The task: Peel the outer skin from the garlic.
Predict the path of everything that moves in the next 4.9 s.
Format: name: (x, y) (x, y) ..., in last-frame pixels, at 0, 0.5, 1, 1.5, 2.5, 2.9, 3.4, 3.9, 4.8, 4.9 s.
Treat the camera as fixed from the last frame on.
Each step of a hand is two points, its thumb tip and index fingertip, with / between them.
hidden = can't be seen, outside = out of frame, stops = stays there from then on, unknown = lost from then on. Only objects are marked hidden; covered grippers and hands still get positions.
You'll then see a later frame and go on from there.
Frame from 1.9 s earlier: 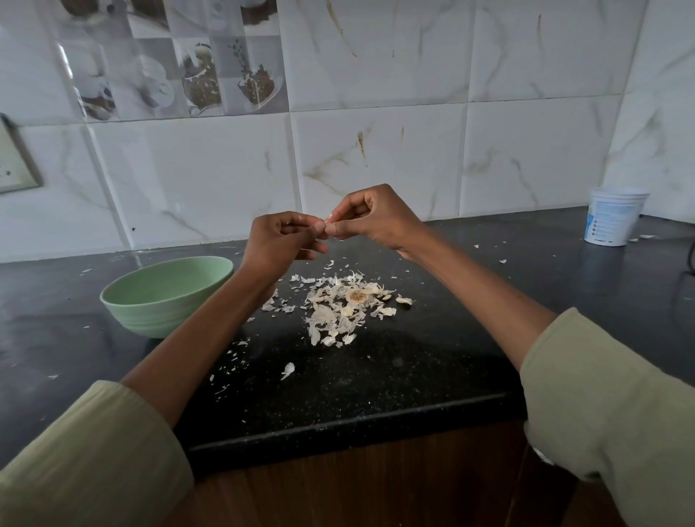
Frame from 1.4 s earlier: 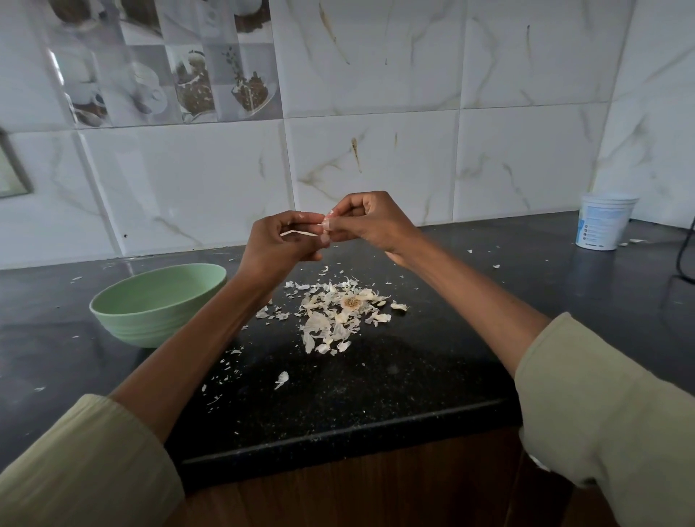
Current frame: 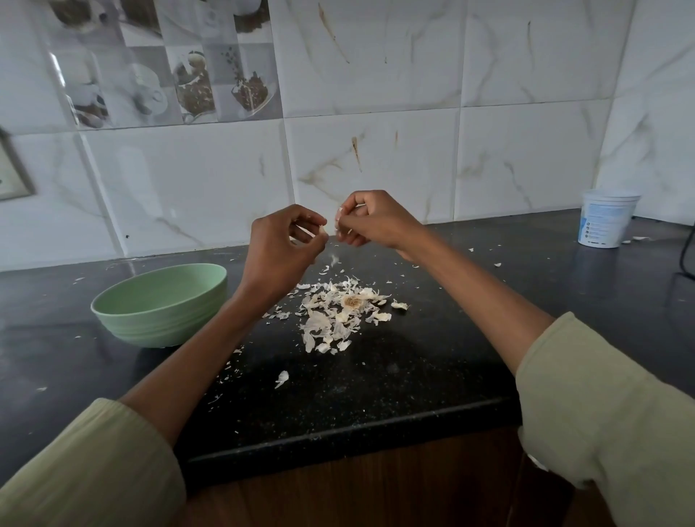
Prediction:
small garlic clove: hidden hidden hidden hidden (341, 261) (326, 262) (339, 247) (339, 255) hidden hidden
left hand: (322, 232)/(321, 224) (233, 220)/(228, 239) (211, 239)/(212, 247) (310, 254)/(305, 276) (336, 316)/(336, 312) (326, 264)/(324, 254) (327, 254)/(334, 245) (341, 252)/(333, 260) (324, 256)/(325, 259) (324, 258)/(326, 259)
right hand: (341, 222)/(341, 221) (338, 255)/(342, 253) (333, 275)/(334, 266) (345, 298)/(332, 278) (335, 260)/(349, 271) (335, 267)/(337, 261) (342, 249)/(342, 249) (347, 264)/(347, 253) (376, 279)/(372, 275) (373, 275)/(370, 270)

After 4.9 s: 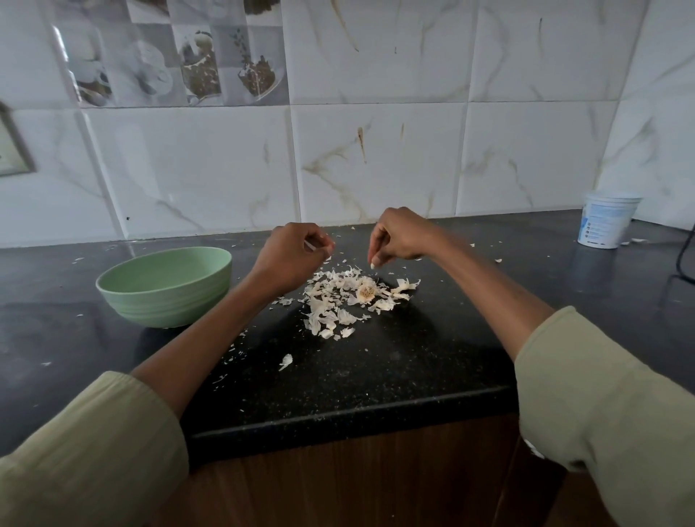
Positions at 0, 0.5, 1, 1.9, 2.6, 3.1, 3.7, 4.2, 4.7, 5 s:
left hand: (328, 246)/(330, 248) (327, 249)/(331, 248) (325, 222)/(320, 230) (317, 219)/(315, 226) (314, 217)/(313, 222) (314, 215)/(312, 219) (310, 216)/(315, 226) (316, 205)/(329, 227) (309, 212)/(326, 232) (303, 206)/(322, 229)
right hand: (374, 266)/(372, 261) (372, 273)/(370, 267) (336, 225)/(337, 217) (327, 219)/(329, 213) (325, 216)/(325, 212) (323, 220)/(327, 215) (321, 214)/(326, 217) (325, 226)/(323, 236) (315, 223)/(321, 241) (304, 222)/(299, 234)

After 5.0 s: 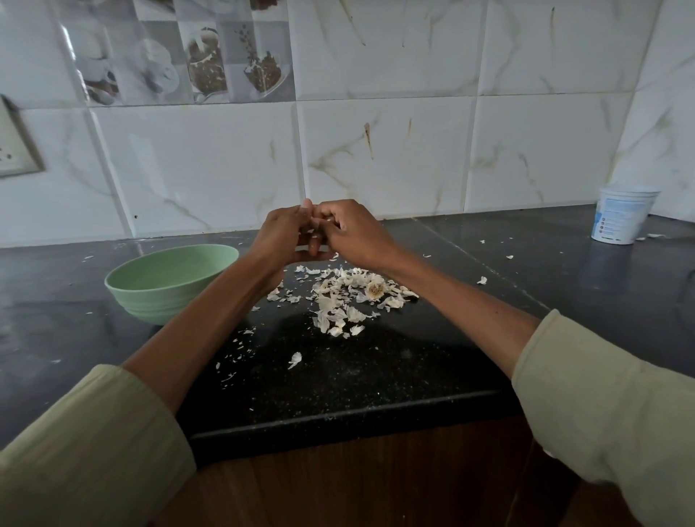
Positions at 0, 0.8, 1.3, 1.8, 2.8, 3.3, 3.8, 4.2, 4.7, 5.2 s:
small garlic clove: hidden hidden hidden hidden hidden (314, 214) (320, 212) (324, 214) (329, 216) (333, 217)
left hand: (311, 203)/(330, 225) (314, 196)/(315, 238) (313, 197)/(320, 239) (314, 191)/(328, 224) (326, 210)/(322, 233) (307, 198)/(314, 230) (316, 190)/(315, 233) (310, 197)/(332, 233) (317, 202)/(330, 231) (326, 220)/(335, 230)
right hand: (313, 218)/(307, 230) (317, 219)/(311, 239) (314, 214)/(315, 238) (318, 217)/(314, 224) (329, 262)/(333, 241) (316, 230)/(315, 213) (313, 221)/(317, 214) (333, 213)/(337, 222) (329, 213)/(343, 238) (338, 210)/(345, 240)

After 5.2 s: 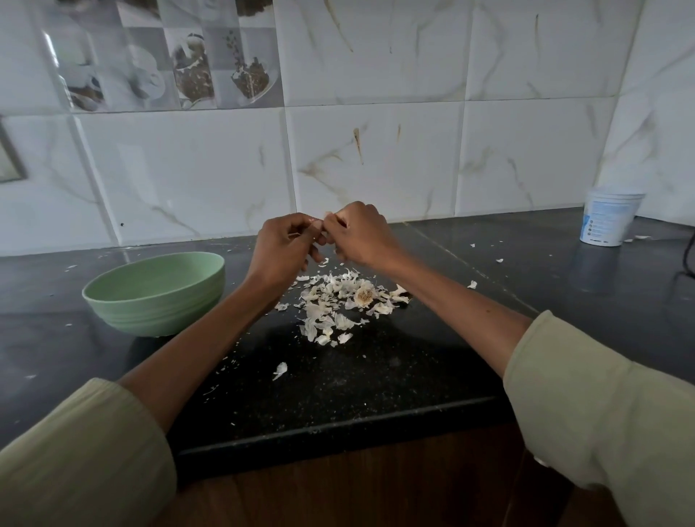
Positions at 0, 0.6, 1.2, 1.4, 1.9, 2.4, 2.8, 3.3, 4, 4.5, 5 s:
small garlic clove: (321, 223) hidden hidden hidden hidden (305, 227) hidden hidden (324, 222) (310, 217) (306, 223)
left hand: (314, 226)/(324, 235) (314, 219)/(314, 231) (297, 215)/(299, 242) (284, 200)/(292, 236) (284, 210)/(307, 233) (300, 224)/(314, 220) (300, 210)/(328, 232) (330, 232)/(312, 219) (323, 220)/(313, 221) (306, 212)/(304, 215) (302, 207)/(306, 210)
right hand: (326, 215)/(333, 245) (317, 204)/(332, 238) (303, 244)/(301, 219) (296, 242)/(305, 212) (289, 237)/(299, 223) (306, 233)/(312, 226) (326, 222)/(327, 225) (313, 217)/(316, 222) (317, 210)/(327, 219) (312, 229)/(314, 211) (310, 217)/(314, 219)

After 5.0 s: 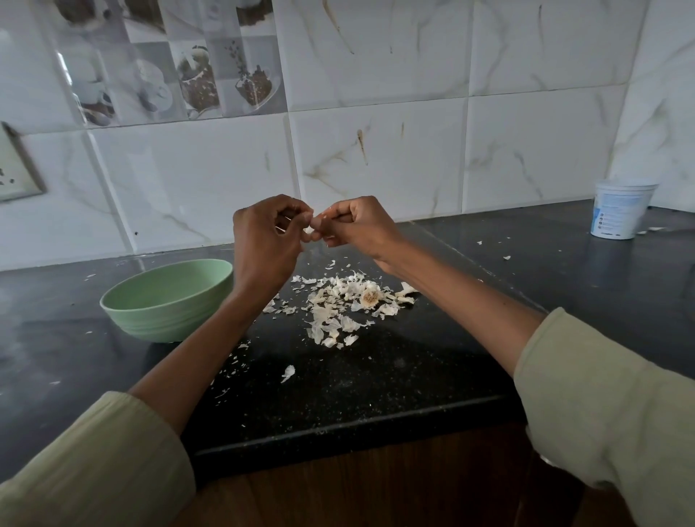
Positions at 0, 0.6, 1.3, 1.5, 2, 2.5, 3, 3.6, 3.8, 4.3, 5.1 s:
left hand: (306, 213)/(310, 215) (312, 221)/(315, 238) (316, 228)/(315, 215) (294, 231)/(302, 229) (208, 250)/(206, 268) (327, 238)/(322, 258) (319, 259)/(325, 256) (156, 258)/(209, 246) (153, 257)/(204, 245) (317, 262)/(325, 263) (320, 296)/(326, 291)
right hand: (314, 222)/(318, 224) (324, 219)/(328, 220) (331, 220)/(329, 223) (332, 210)/(331, 234) (328, 262)/(333, 268) (360, 284)/(351, 271) (354, 278)/(357, 279) (345, 268)/(354, 277) (346, 269)/(357, 279) (345, 300)/(336, 286) (352, 279)/(346, 267)

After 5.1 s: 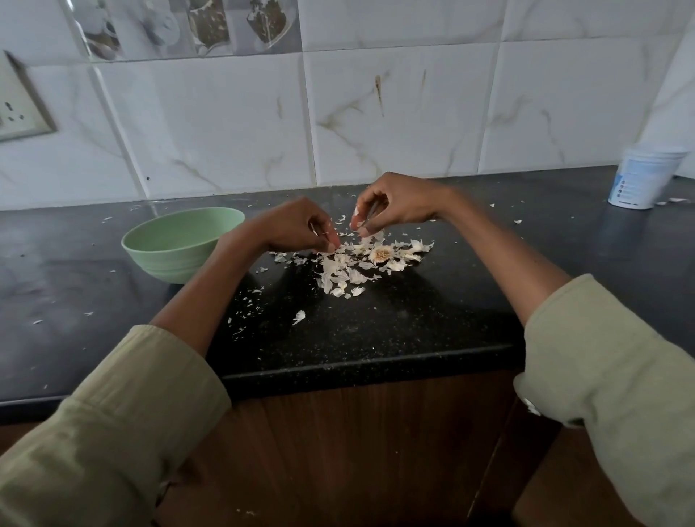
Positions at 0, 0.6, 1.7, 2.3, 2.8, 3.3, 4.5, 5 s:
pale garlic clove: hidden hidden hidden hidden hidden hidden (417, 265) (423, 294)
left hand: (330, 249)/(335, 245) (327, 231)/(330, 235) (328, 240)/(340, 230) (360, 216)/(352, 203) (351, 208)/(346, 211) (397, 270)/(396, 270) (395, 252)/(392, 241) (399, 259)/(401, 239)
right hand: (362, 235)/(356, 223) (357, 227)/(358, 218) (378, 230)/(365, 218) (362, 205)/(362, 191) (412, 252)/(405, 242) (411, 251)/(403, 248) (421, 258)/(394, 249) (418, 255)/(395, 243)

